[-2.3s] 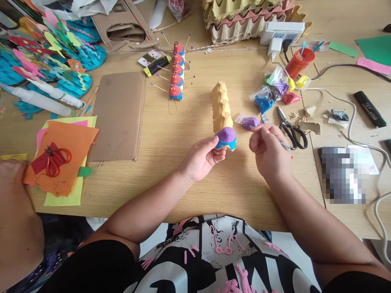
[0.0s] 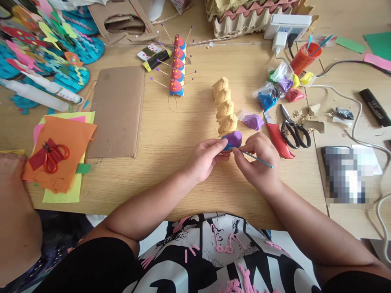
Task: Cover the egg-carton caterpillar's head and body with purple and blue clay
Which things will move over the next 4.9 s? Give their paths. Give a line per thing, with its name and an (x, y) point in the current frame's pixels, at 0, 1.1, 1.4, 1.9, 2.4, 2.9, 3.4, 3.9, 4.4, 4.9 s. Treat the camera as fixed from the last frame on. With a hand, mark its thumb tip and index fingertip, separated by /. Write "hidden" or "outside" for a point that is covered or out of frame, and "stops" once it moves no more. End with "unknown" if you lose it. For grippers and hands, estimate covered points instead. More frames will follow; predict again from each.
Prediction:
thin blue sculpting tool: (254, 158) (253, 155) (254, 159) (250, 155) (249, 154) (250, 159) (250, 156) (252, 158) (266, 149) (257, 142)
left hand: (229, 138)/(228, 146) (226, 134)/(230, 146) (227, 136)/(230, 144) (228, 137)/(231, 144) (231, 141)/(230, 150) (229, 142)/(232, 149) (230, 143)/(231, 155) (230, 142)/(233, 149) (225, 135)/(229, 142) (214, 126)/(221, 134)
right hand: (234, 148)/(241, 155) (233, 148)/(243, 155) (232, 151)/(241, 158) (229, 151)/(235, 153) (230, 150)/(238, 155) (229, 153)/(239, 158) (233, 149)/(241, 156) (233, 150)/(242, 157) (245, 143)/(254, 148) (245, 140)/(252, 143)

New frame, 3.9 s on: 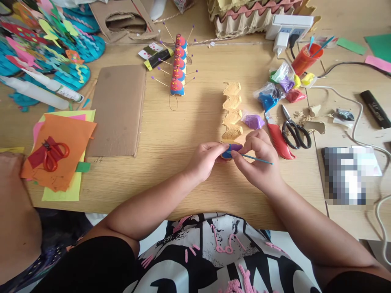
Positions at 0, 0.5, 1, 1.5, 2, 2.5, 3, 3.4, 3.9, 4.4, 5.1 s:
yellow egg-carton strip with purple and blue clay: (232, 120) (230, 116) (225, 112) (227, 113) stops
thin blue sculpting tool: (252, 158) (267, 149) (258, 142) (255, 143) (256, 144) (257, 146) (258, 147) stops
left hand: (231, 142)/(234, 149) (226, 135)/(230, 142) (215, 126)/(221, 134) (216, 125)/(225, 136) (225, 136)/(229, 139) (224, 135)/(230, 141) (228, 137)/(232, 142) stops
right hand: (233, 151)/(243, 157) (246, 143)/(255, 148) (246, 140)/(253, 144) (241, 142)/(248, 146) (243, 143)/(249, 146) (240, 145)/(246, 147) (239, 144)/(247, 148) stops

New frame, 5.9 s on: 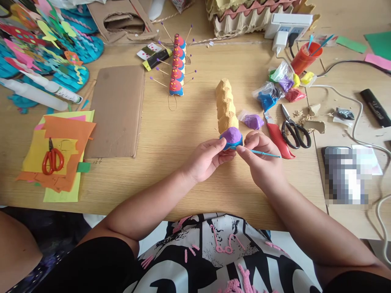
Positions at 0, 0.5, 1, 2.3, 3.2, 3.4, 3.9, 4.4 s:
thin blue sculpting tool: (258, 152) (259, 152) (260, 147) (260, 150) (260, 151) (264, 149) (260, 144) (259, 143)
left hand: (226, 138)/(230, 145) (226, 139)/(231, 146) (222, 135)/(228, 139) (223, 136)/(230, 140) (223, 135)/(230, 140) (223, 134)/(228, 140) stops
right hand: (236, 147)/(247, 154) (238, 146)/(249, 152) (244, 145)/(252, 148) (243, 143)/(251, 149) (241, 146)/(250, 151) (246, 144)/(255, 149) (244, 142)/(251, 147) (247, 140)/(251, 145)

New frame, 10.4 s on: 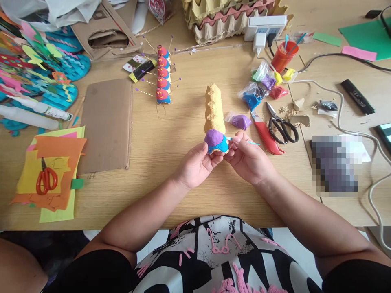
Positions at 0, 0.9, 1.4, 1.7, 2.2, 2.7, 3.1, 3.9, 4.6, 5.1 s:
thin blue sculpting tool: (244, 142) (244, 142) (243, 143) (243, 142) (244, 144) (243, 142) (244, 141) (245, 141) (253, 137) (248, 148)
right hand: (233, 135)/(238, 143) (234, 135)/(239, 143) (234, 137)/(239, 144) (235, 137)/(239, 145) (233, 138)/(240, 144) (234, 136)/(239, 142) (234, 136)/(239, 142) (234, 136)/(240, 142) (238, 131)/(245, 136) (229, 136)/(227, 146)

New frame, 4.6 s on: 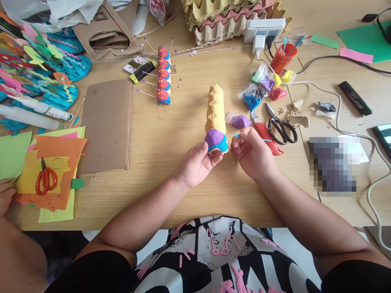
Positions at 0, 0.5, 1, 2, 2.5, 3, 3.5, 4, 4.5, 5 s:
thin blue sculpting tool: (252, 138) (247, 148) (249, 150) (245, 156) (243, 158) (241, 162) (238, 163) (246, 156) (241, 158) (242, 158)
right hand: (238, 131)/(245, 136) (229, 136)/(227, 146) (233, 140)/(237, 142) (230, 147)/(234, 153) (230, 148)/(233, 154) (227, 150)/(232, 156) (226, 153)/(228, 157) (235, 147)/(237, 154) (231, 148)/(233, 154) (231, 148)/(233, 154)

